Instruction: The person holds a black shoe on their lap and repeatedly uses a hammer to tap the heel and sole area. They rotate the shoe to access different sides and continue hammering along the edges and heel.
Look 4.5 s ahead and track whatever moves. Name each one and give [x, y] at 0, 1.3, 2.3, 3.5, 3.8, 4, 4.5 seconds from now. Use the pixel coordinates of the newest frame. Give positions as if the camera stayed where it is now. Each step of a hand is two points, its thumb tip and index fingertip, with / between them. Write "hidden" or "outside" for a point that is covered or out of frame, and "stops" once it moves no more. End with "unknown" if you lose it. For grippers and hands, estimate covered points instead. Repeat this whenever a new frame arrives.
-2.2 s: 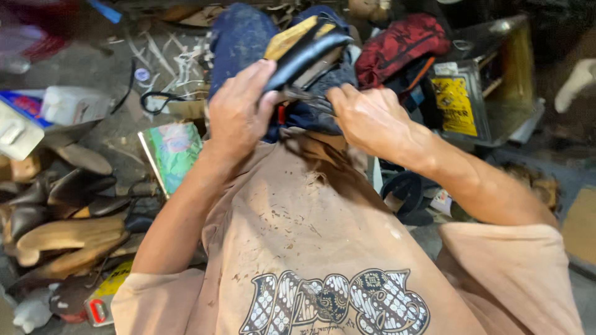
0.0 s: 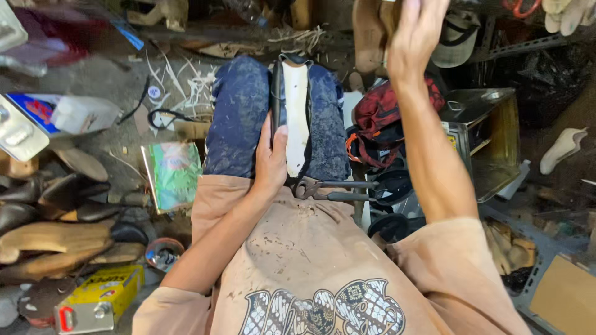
black leather shoe on wooden last: [292, 116] [298, 112] [297, 113] [292, 115] [292, 113] [286, 117] [303, 124]
cobbler's hammer with wooden handle: hidden [317, 133] [321, 169] [326, 158] [298, 163] [316, 152] [421, 134]
left hand: [285, 127]/[271, 108] [295, 137]/[278, 111] [304, 151]/[280, 109] [278, 149]/[269, 115] [272, 150]/[262, 110] [280, 145]/[240, 98] [287, 156]/[264, 124]

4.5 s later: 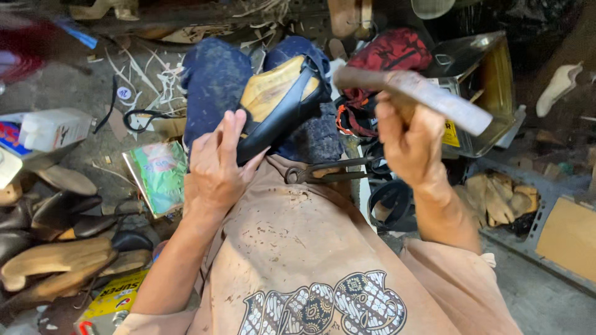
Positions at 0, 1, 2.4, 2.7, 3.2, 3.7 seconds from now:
black leather shoe on wooden last: [279, 104] [284, 110] [266, 106] [273, 106] [258, 89] [261, 97]
metal lasting pincers: [326, 172] [326, 172] [300, 141] [306, 144] [286, 125] [294, 138]
left hand: [268, 142]/[235, 112] [307, 89]/[281, 40] [264, 50]/[267, 34] [274, 53]/[277, 33] [254, 38]/[263, 20] [258, 45]/[264, 32]

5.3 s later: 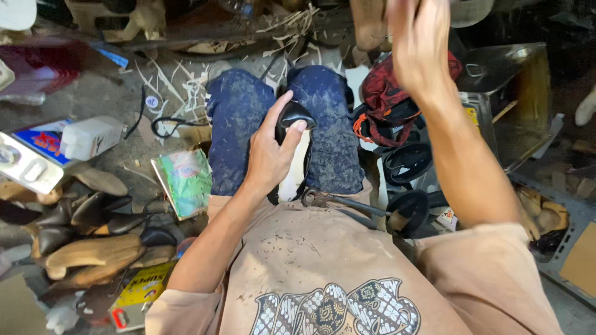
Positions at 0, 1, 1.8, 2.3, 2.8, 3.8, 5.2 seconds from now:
black leather shoe on wooden last: [293, 151] [290, 152] [292, 148] [288, 157] [300, 192] [279, 116] [275, 116]
cobbler's hammer with wooden handle: hidden [345, 53] [358, 156] [359, 111] hidden hidden hidden
metal lasting pincers: [343, 204] [343, 204] [343, 204] [343, 204] [343, 204] [339, 204] [297, 171]
left hand: [298, 123]/[290, 94] [294, 121]/[287, 93] [312, 137]/[290, 89] [306, 140]/[292, 98] [312, 206]/[259, 197] [279, 144]/[269, 111] [260, 138]/[255, 119]

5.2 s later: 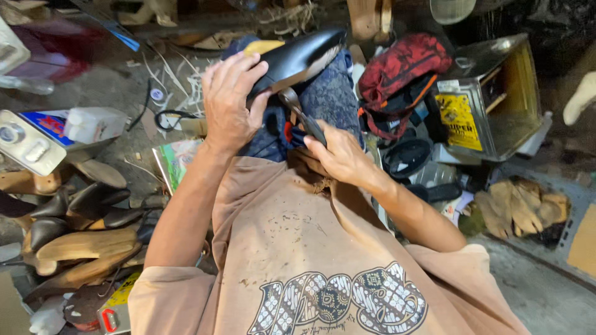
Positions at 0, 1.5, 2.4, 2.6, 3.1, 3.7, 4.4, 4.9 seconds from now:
black leather shoe on wooden last: [284, 65] [285, 52] [286, 51] [292, 61] [293, 58] [288, 60] [301, 53] [293, 56]
metal lasting pincers: [304, 119] [311, 91] [312, 93] [318, 108] [316, 100] [310, 77] [343, 95] [352, 71]
left hand: [269, 89]/[265, 66] [273, 78]/[272, 41] [275, 79]/[277, 40] [277, 88]/[285, 52] [292, 76]/[286, 40] [288, 72]/[284, 46] [292, 82]/[287, 30] [291, 82]/[291, 33]
right hand: [308, 141]/[311, 139] [322, 113]/[324, 122] [319, 111]/[320, 108] [323, 122]/[330, 119] [322, 116]/[330, 113] [328, 104]/[323, 77] [347, 112]/[351, 104] [371, 66]/[383, 67]

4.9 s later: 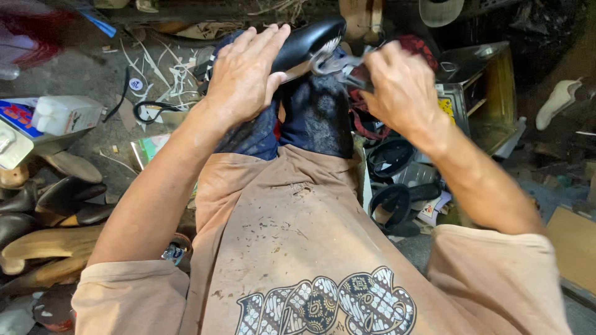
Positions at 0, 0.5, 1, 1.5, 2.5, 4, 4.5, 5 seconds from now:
black leather shoe on wooden last: [284, 51] [299, 56] [294, 65] [295, 62] [298, 56] [293, 66] [297, 61] [301, 57]
metal lasting pincers: [345, 70] [339, 92] [321, 93] [331, 115] [332, 91] [333, 73] [338, 85] [336, 86]
left hand: [282, 78]/[283, 26] [288, 83]/[290, 33] [289, 86]/[288, 58] unknown
right hand: [364, 66]/[376, 68] [346, 110]/[349, 78] [336, 112]/[348, 102] [339, 129]/[339, 109] [347, 112]/[345, 83] [341, 87]/[356, 82] [358, 92]/[360, 91] [345, 91]/[354, 88]

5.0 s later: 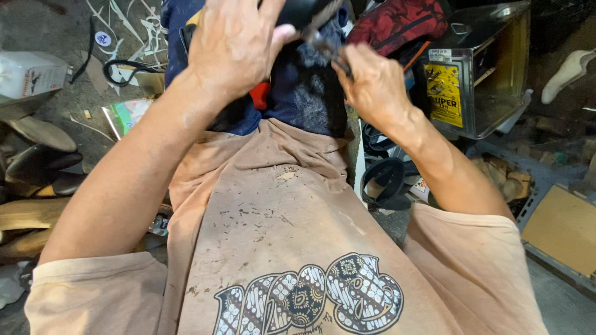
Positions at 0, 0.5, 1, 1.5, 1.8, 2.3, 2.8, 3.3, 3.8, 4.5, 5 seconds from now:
black leather shoe on wooden last: [286, 13] [290, 7] [297, 13] [296, 23] [276, 31] [272, 39] [268, 45] [272, 40] [272, 40] [275, 33] [270, 34]
cobbler's hammer with wooden handle: hidden hidden hidden hidden outside [382, 31] [369, 25] [373, 31] [322, 89] [293, 68] [351, 29]
metal lasting pincers: [331, 52] [335, 35] [324, 68] [326, 147] stops
right hand: [340, 58]/[350, 54] [347, 48]/[354, 34] [337, 79]/[336, 79] outside outside [361, 22]/[355, 24] [343, 25]/[341, 27] [345, 23]/[351, 17] [295, 85]/[294, 69] [269, 70]/[276, 66] [324, 42]/[323, 43]

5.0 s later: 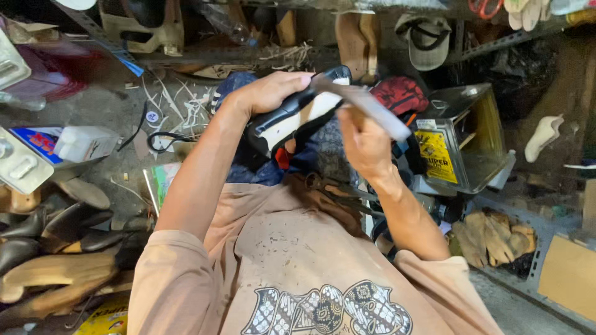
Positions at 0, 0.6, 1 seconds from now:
black leather shoe on wooden last: [298, 110] [325, 150] [319, 143]
cobbler's hammer with wooden handle: [360, 107] [423, 133] [413, 141]
left hand: [306, 79]/[319, 78] [311, 176]/[317, 141] [315, 173]/[301, 117]
right hand: [341, 115]/[339, 116] [409, 135]/[400, 139] [397, 142]/[394, 153]

